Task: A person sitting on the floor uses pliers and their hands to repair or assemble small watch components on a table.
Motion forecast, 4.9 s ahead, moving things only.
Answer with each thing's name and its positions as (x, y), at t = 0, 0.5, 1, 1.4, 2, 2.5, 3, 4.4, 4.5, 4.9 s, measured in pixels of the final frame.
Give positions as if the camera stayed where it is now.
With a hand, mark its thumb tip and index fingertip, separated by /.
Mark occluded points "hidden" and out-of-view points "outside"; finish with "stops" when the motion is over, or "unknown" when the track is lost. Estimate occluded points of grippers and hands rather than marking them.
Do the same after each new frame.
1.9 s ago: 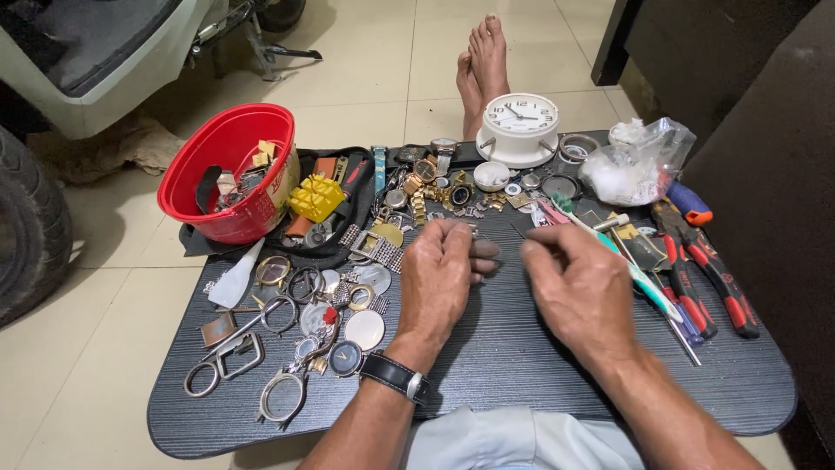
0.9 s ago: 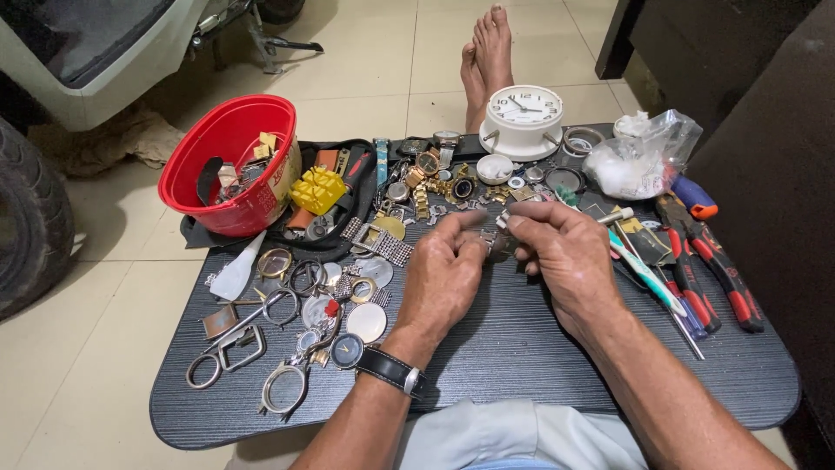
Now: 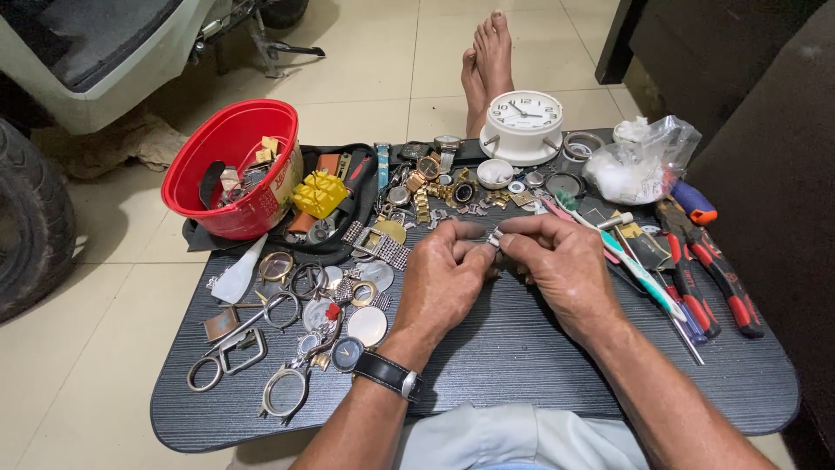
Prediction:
silver metal watch band: (492, 252) (493, 254) (493, 258) (491, 263) (483, 246) (486, 257) (479, 240) (489, 243) stops
left hand: (483, 255)/(481, 237) (489, 251)/(491, 251) (490, 246)/(489, 244) (487, 245)/(486, 248) (467, 232)/(473, 243) (478, 243)/(478, 254) (463, 231)/(470, 240) (479, 235)/(484, 251) (478, 236)/(482, 254) (469, 235)/(475, 250)
right hand: (504, 243)/(506, 223) (498, 251)/(498, 229) (502, 246)/(508, 220) (502, 251)/(517, 216) (502, 248)/(501, 237) (493, 251)/(492, 244) (494, 242)/(488, 242) (492, 241)/(490, 249) (490, 241)/(488, 249) (498, 232)/(489, 233)

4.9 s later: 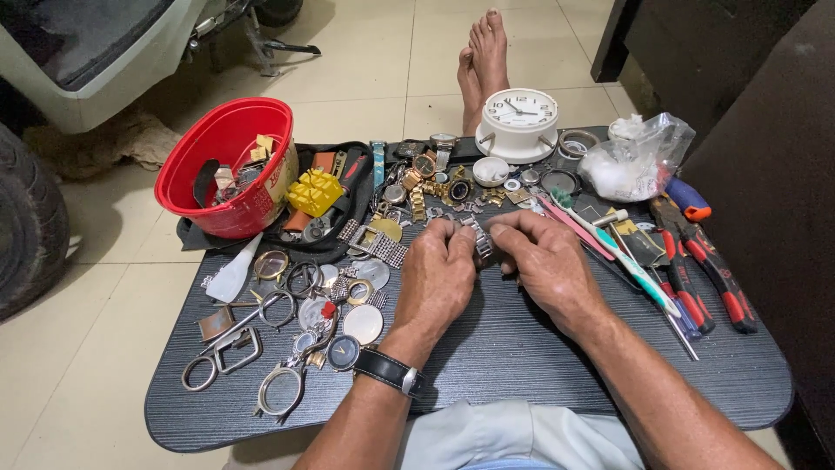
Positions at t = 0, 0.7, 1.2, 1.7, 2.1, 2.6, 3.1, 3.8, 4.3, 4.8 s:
silver metal watch band: (480, 240) (470, 241) (464, 239) (478, 241) (484, 246) (484, 246) (485, 250) (488, 261) stops
left hand: (463, 234)/(469, 249) (458, 234)/(468, 247) (446, 232)/(458, 240) (461, 233)/(467, 245) (470, 238)/(474, 252) (474, 241)/(479, 258) (474, 244)/(476, 261) stops
right hand: (492, 230)/(484, 231) (509, 227)/(505, 228) (487, 243)/(489, 248) (509, 234)/(506, 231) (495, 240)/(497, 215) (499, 243)/(505, 216) (500, 245)/(522, 216) (500, 254)/(515, 224) (500, 252)/(514, 222) (503, 246)/(517, 220)

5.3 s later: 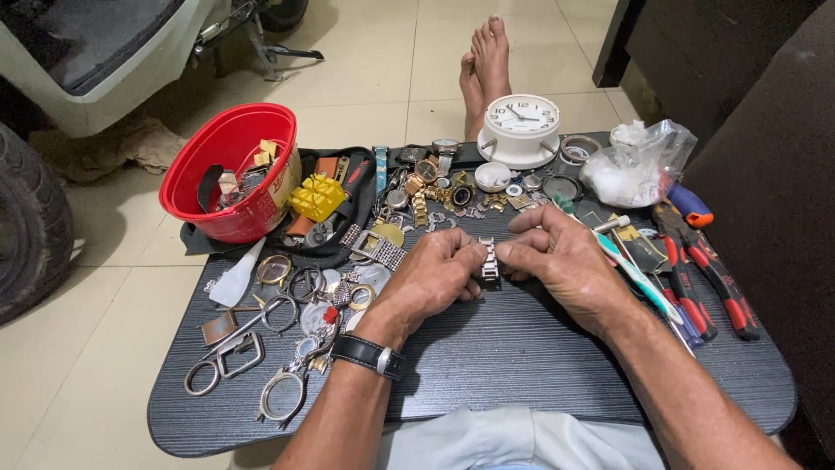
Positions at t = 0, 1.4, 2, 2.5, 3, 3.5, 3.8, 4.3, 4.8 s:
small watchmaker's hammer: (614, 231) (614, 231) (614, 231) (610, 227) (566, 233) (512, 241) (506, 251) (508, 242) (511, 244)
left hand: (477, 249)/(478, 269) (483, 262)/(490, 255) (486, 270)/(484, 259) (484, 266)/(483, 262) (485, 267)/(481, 266) stops
right hand: (502, 253)/(515, 228) (500, 251)/(502, 249) (623, 227)/(628, 229) (604, 243)/(624, 254) (577, 199)/(573, 205) (529, 258)/(521, 256) (524, 266)/(517, 262) (528, 256)/(517, 255) (529, 260)/(524, 257)

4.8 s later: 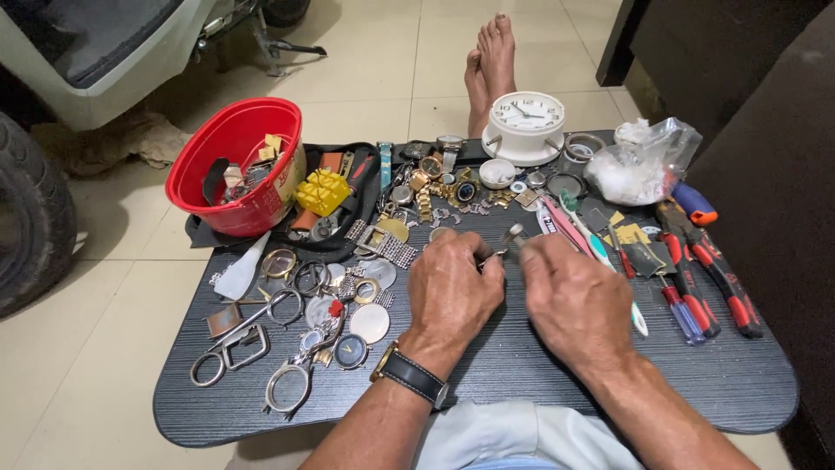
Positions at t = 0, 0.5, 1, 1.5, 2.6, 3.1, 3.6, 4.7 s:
small watchmaker's hammer: (515, 239) (530, 250) (644, 317) (530, 249) (511, 249) (502, 256) (516, 245) (506, 226)
left hand: (493, 264)/(487, 264) (503, 245)/(496, 251) (505, 258)/(506, 244) (492, 252)/(495, 253) (488, 269)/(457, 205) (487, 271)/(454, 206) (481, 269)/(471, 221) (490, 265)/(487, 261)
right hand: (532, 256)/(527, 253) (553, 261)/(541, 246) (519, 255)/(511, 241) (555, 259)/(558, 244) (543, 270)/(549, 277) (532, 276)/(540, 288) (541, 269)/(548, 278) (520, 256)/(520, 259)

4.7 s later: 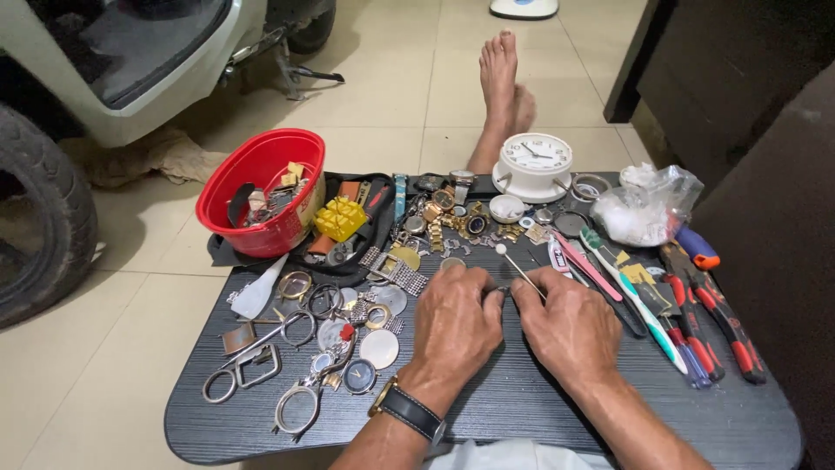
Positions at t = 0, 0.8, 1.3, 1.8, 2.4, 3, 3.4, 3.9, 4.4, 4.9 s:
silver metal watch band: (496, 290) (490, 283) (494, 284) (495, 284) (495, 286) (499, 274) (506, 277) (514, 281) stops
small watchmaker's hammer: (509, 260) (517, 271) (520, 275) (525, 275) (521, 279) (549, 275) (642, 372) stops
left hand: (493, 297)/(490, 292) (491, 284)/(486, 290) (495, 290)/(490, 290) (495, 290)/(488, 291) (494, 292)/(486, 297) (497, 280)/(497, 276) (509, 298)/(512, 289) (510, 290)/(514, 280) (501, 284)/(512, 283) (502, 286)/(509, 292)
right hand: (521, 288)/(522, 290) (544, 297)/(542, 296) (545, 296)/(546, 303) (548, 298)/(550, 303) (543, 303)/(546, 308) (568, 288)/(563, 281) (524, 288)/(518, 285) (530, 289)/(537, 270) (519, 291)/(521, 277) (517, 289)/(511, 273)

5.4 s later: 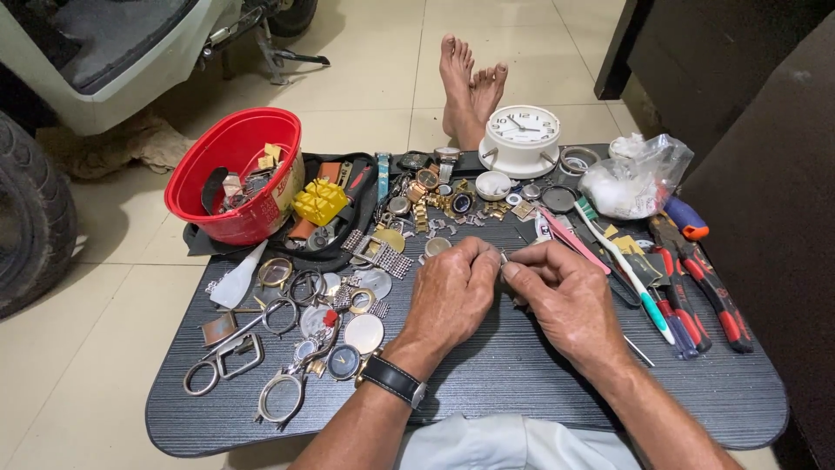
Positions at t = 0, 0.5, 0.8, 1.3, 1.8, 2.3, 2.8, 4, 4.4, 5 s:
silver metal watch band: (504, 260) hidden hidden hidden (496, 275) (489, 270) (521, 250) (496, 259) (462, 238) (497, 260)
left hand: (490, 259)/(500, 267) (492, 265)/(500, 274) (500, 274)/(502, 284) (496, 276)/(498, 287) (504, 286)/(505, 281) (510, 282)/(503, 267) (514, 257)/(482, 264) (485, 254)/(490, 272) (457, 235)/(469, 249) (481, 252)/(493, 271)
right hand: (505, 272)/(507, 259) (512, 263)/(506, 263) (521, 268)/(513, 272) (518, 265)/(513, 276) (522, 263)/(512, 275) (524, 263)/(516, 280) (532, 245)/(521, 254) (499, 276)/(492, 295) (525, 295)/(519, 314) (517, 268)/(504, 283)

